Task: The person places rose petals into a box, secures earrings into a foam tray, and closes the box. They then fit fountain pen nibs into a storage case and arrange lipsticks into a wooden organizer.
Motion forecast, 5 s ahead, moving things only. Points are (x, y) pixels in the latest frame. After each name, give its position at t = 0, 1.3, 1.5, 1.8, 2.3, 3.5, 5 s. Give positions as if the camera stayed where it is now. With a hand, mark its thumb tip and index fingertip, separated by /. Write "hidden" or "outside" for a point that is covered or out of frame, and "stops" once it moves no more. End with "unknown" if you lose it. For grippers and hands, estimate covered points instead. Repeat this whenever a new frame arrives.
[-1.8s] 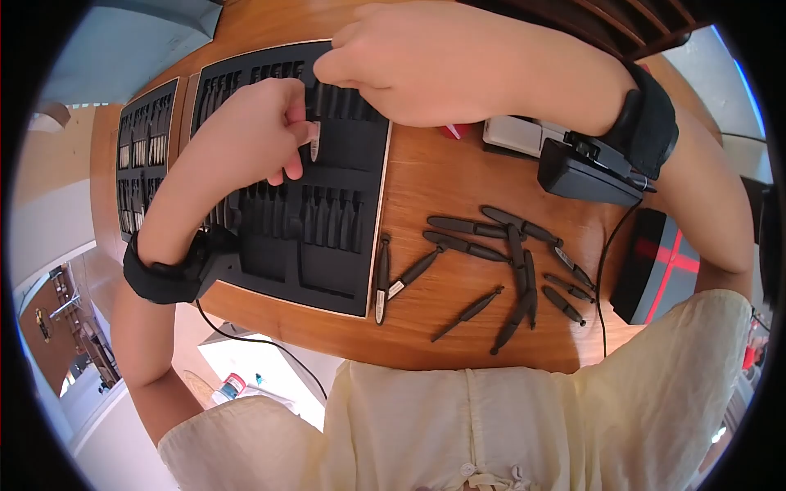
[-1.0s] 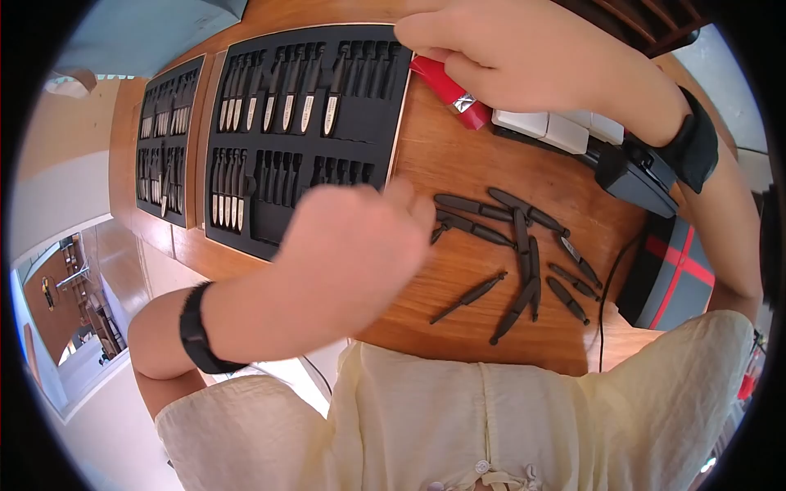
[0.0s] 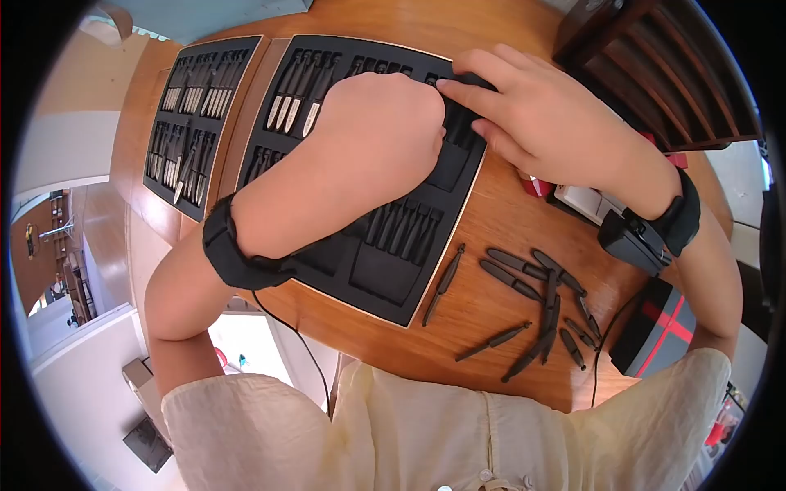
black pen nib with white label: (443, 285) (443, 285) (443, 285) (443, 285) (443, 285) (481, 229) (443, 117)
left hand: (437, 129)/(404, 127) (417, 160)/(387, 159) (409, 164)/(375, 169) (418, 158)/(376, 163) (404, 158)/(361, 165) (486, 190)/(463, 193) (418, 171)/(422, 128)
right hand: (483, 119)/(455, 87) (474, 133)/(454, 105) (475, 137)/(452, 110) (477, 147)/(445, 110) (475, 151)/(447, 113) (508, 189)/(523, 172) (495, 118)/(471, 99)

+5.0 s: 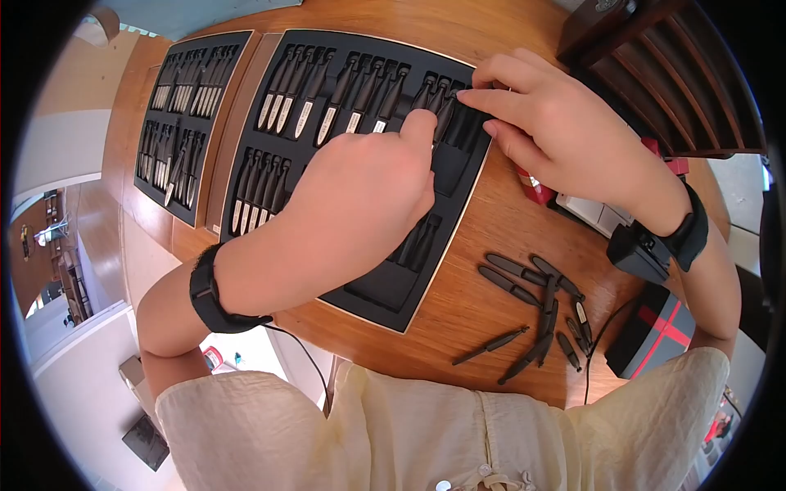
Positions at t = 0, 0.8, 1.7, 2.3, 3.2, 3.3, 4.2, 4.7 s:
black pen nib with white label: (445, 120) (440, 133) (439, 140) (456, 119) stops
black pen nib with white label: (510, 286) (510, 286) (510, 286) (528, 293) (449, 142) stops
left hand: (417, 176)/(421, 131) (421, 168)/(391, 167) (421, 168)/(382, 181) (482, 291)/(493, 283) (449, 157)/(431, 171) (450, 153)/(432, 167) (433, 173)/(396, 186) (477, 193)/(450, 190)
right hand: (499, 121)/(474, 100) (495, 150)/(463, 119) (498, 169)/(456, 128) (582, 204)/(567, 164) (540, 145)/(518, 122) (527, 144)/(505, 119) (506, 169)/(472, 127) (511, 170)/(484, 136)

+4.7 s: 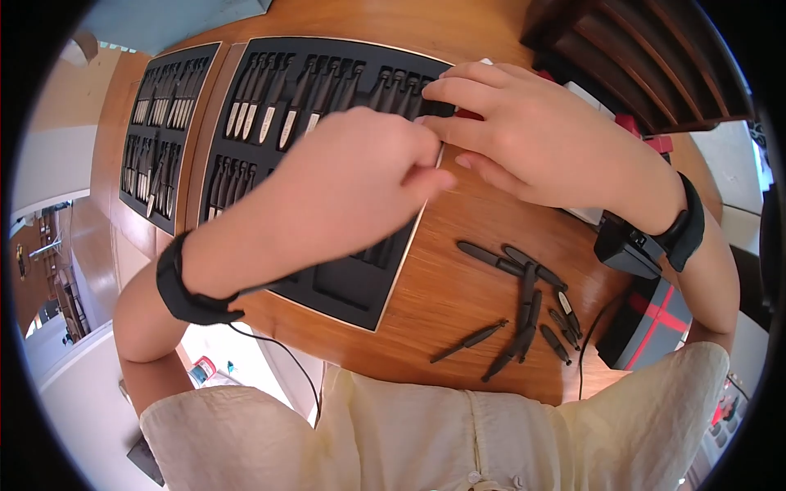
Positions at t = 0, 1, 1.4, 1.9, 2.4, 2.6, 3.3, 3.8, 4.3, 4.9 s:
black pen nib with white label: (490, 258) (404, 138) (419, 135) (423, 140) (423, 142) (423, 141) (421, 140) (420, 140) (424, 134) (424, 134)
black pen nib with white label: (534, 266) (534, 266) (534, 266) (534, 266) (534, 266) (534, 266) (534, 266) (534, 266) (534, 266) (550, 277)
left hand: (433, 181)/(404, 180) (395, 149)/(377, 167) (419, 140)/(401, 163) (402, 147)/(363, 166) (399, 173)/(360, 185) (400, 173)/(359, 185) (400, 150)/(343, 177) (403, 155)/(345, 179) (459, 200)/(419, 190) (508, 278)/(520, 270)
right hand: (472, 156)/(439, 124) (517, 147)/(517, 133) (481, 138)/(451, 107) (462, 153)/(449, 125) (475, 162)/(442, 118) (472, 168)/(440, 118) (451, 161)/(451, 137) (455, 191)/(434, 117) (529, 168)/(519, 126) (609, 210)/(613, 196)

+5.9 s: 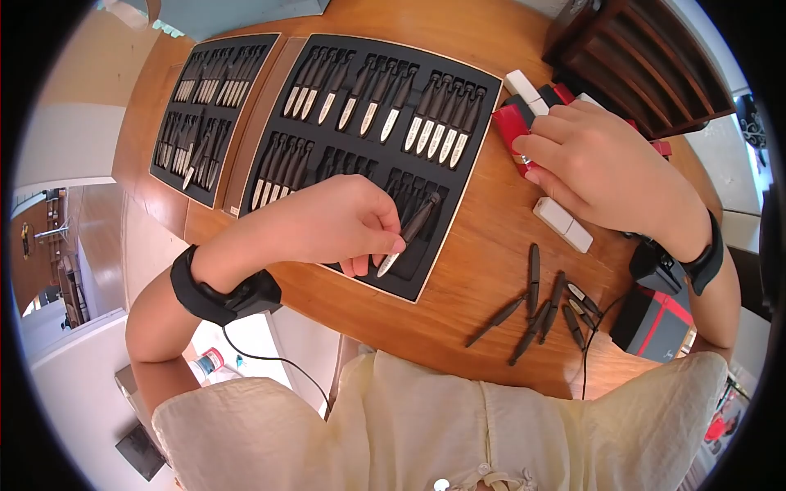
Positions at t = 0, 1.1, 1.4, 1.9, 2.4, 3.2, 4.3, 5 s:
black pen nib with white label: (496, 319) (496, 319) (496, 319) (496, 319) (496, 319) (496, 319) (533, 254) (453, 214)
left hand: (398, 250)/(386, 254) (410, 255)/(389, 248) (410, 253)/(386, 250) (411, 257)/(384, 256) (402, 263)/(386, 262) (399, 258)/(384, 264) (540, 253)/(528, 256) (462, 219)/(443, 208)
right hand: (544, 174)/(537, 155) (482, 227)/(455, 207) (480, 235)/(451, 210) (470, 241)/(460, 219) (468, 240)/(461, 217) (495, 227)/(480, 205) (586, 202)/(591, 190) (484, 168)/(492, 185)

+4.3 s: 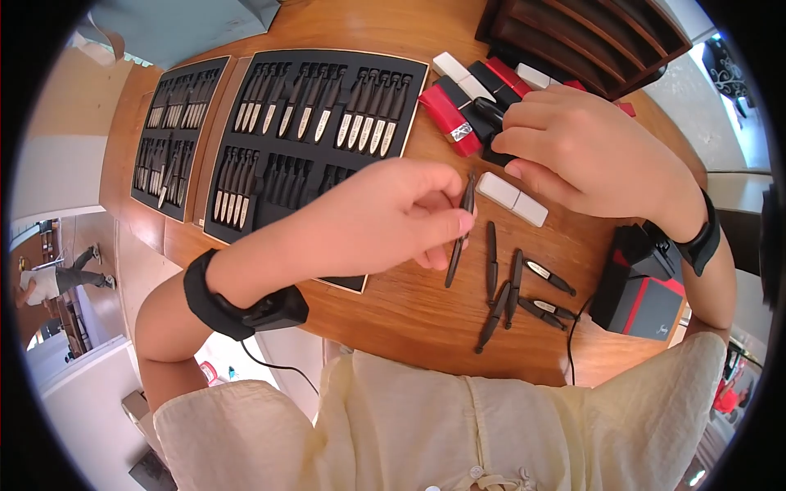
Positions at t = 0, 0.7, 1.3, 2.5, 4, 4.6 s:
black pen nib with white label: (462, 227) (374, 197) (353, 203) (348, 223) stops
black pen nib with white label: (491, 261) (491, 261) (491, 261) (491, 261) (487, 258) (327, 188)
left hand: (467, 225)/(459, 230) (379, 200)/(366, 193) (344, 227)/(320, 228) (344, 240)/(314, 235) (451, 242)/(458, 236) (313, 197)/(310, 203)
right hand: (516, 165)/(523, 153) (392, 146)/(407, 163) (361, 178)/(380, 175) (398, 192)/(374, 178) (525, 177)/(508, 161) (392, 171)/(384, 157)

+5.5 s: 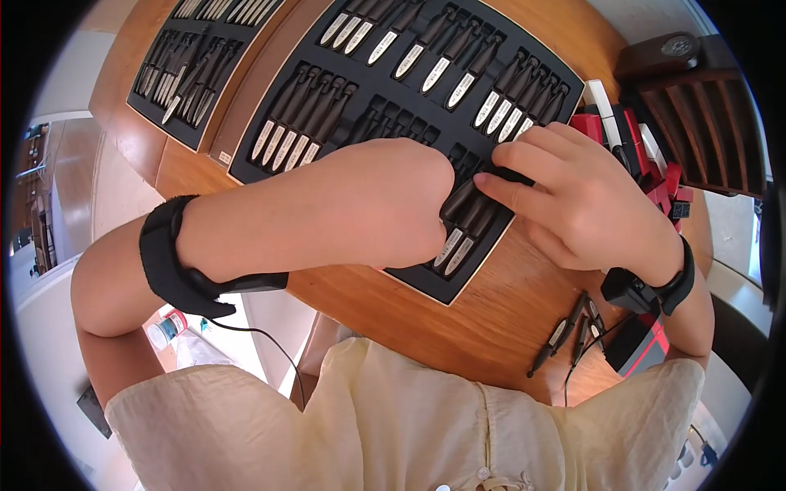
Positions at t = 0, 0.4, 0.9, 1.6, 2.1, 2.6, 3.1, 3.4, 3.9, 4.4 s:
black pen nib with white label: (456, 201) (460, 215) (455, 221) hidden hidden hidden (569, 252) stops
black pen nib with white label: (596, 315) (596, 315) (596, 315) (596, 315) (596, 315) (596, 315) (604, 328) (596, 324) (560, 229) (435, 188)
left hand: (414, 220)/(392, 227) (423, 221)/(396, 216) (425, 230)/(398, 227) (411, 221)/(406, 225) (421, 215)/(407, 218) (524, 258)/(511, 238) (586, 315)/(595, 311) (581, 304)/(588, 298) (540, 237)/(533, 221) (410, 212)/(378, 219)
right hand: (525, 213)/(501, 183) (529, 216)/(495, 182) (529, 210)/(502, 181) (526, 214)/(501, 186) (519, 226)/(497, 198) (604, 181)/(591, 154) (663, 223)/(656, 204) (652, 214)/(645, 197) (635, 204)/(626, 194) (524, 173)/(515, 161)

